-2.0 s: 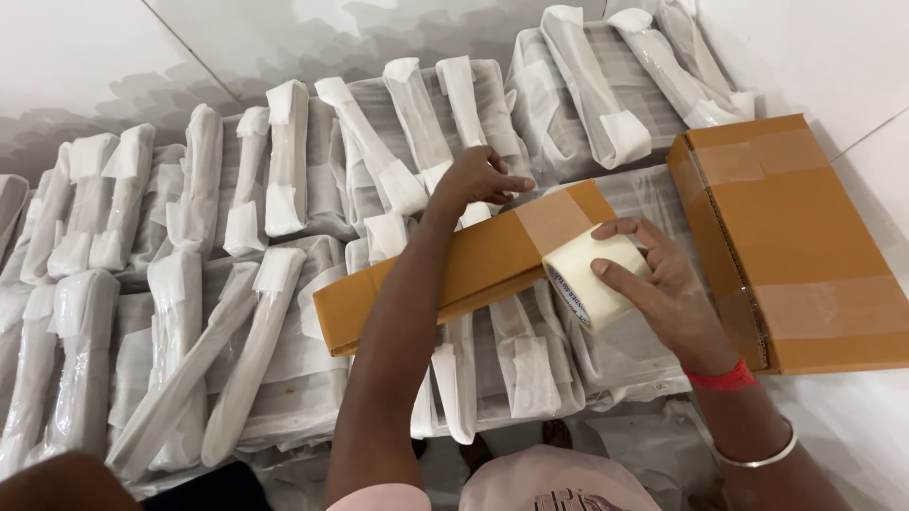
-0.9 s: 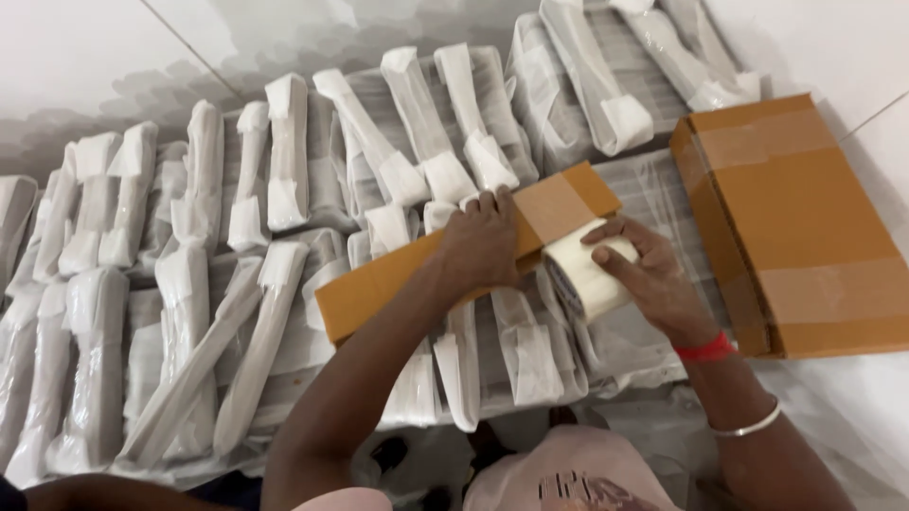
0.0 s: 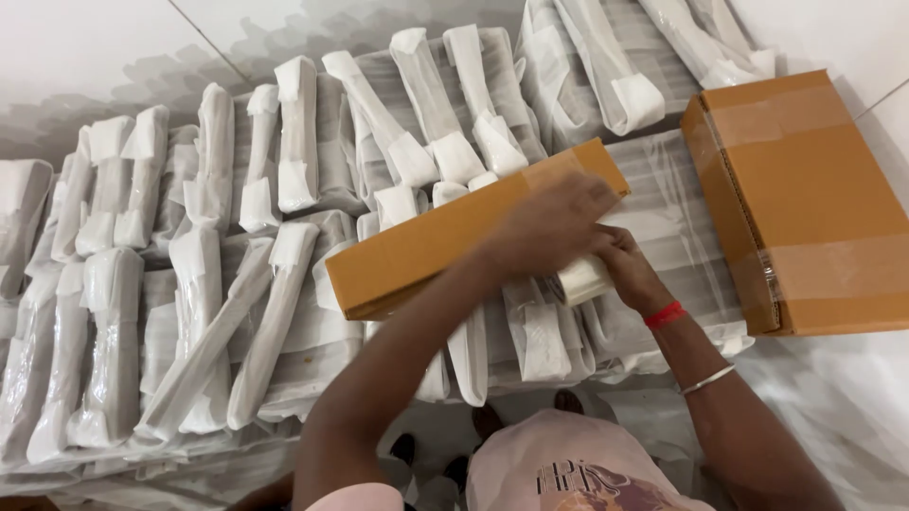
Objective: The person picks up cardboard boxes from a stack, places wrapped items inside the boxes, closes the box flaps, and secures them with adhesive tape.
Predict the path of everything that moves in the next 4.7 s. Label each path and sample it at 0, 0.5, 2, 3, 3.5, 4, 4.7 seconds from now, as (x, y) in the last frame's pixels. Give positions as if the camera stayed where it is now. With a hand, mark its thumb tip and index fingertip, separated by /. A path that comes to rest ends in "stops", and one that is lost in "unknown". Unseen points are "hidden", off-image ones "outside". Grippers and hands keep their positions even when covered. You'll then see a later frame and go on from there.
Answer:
narrow brown cardboard box: (476, 231) (478, 227) (490, 236) (496, 221) (496, 221) (496, 221) (504, 220)
roll of clear packing tape: (584, 277) (608, 307) (549, 265) (576, 259) (505, 371) (456, 348) (456, 346)
left hand: (609, 249)/(605, 192) (611, 258)/(615, 251) (583, 150)/(563, 167) (607, 270)/(572, 227) (357, 201)/(358, 213) (376, 239)/(369, 241) (382, 250)/(413, 245)
right hand: (594, 236)/(581, 225) (610, 264)/(617, 248) (586, 239)/(569, 233) (612, 234)/(594, 199) (515, 390)/(502, 332) (463, 349)/(455, 329) (461, 333)/(459, 323)

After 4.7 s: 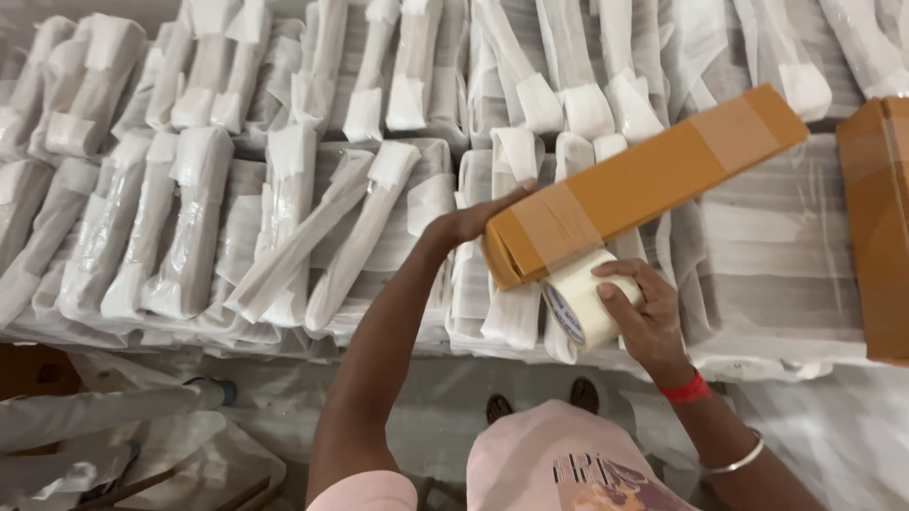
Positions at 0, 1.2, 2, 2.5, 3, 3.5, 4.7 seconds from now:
narrow brown cardboard box: (643, 186) (650, 175) (649, 174) (646, 172) (653, 168) (662, 167) (664, 173)
roll of clear packing tape: (591, 298) (571, 306) (576, 336) (544, 410) (622, 153) (624, 155) (624, 164)
left hand: (525, 185)/(534, 191) (623, 292)/(613, 206) (581, 273)/(580, 267) (579, 258)/(574, 258) (551, 251)/(563, 238) (524, 239)/(543, 224) (514, 176)/(515, 148)
right hand: (601, 285)/(598, 276) (576, 272)/(566, 252) (588, 290)/(579, 289) (535, 403)/(520, 398) (655, 97)/(626, 107) (662, 93)/(629, 112) (656, 116)/(626, 125)

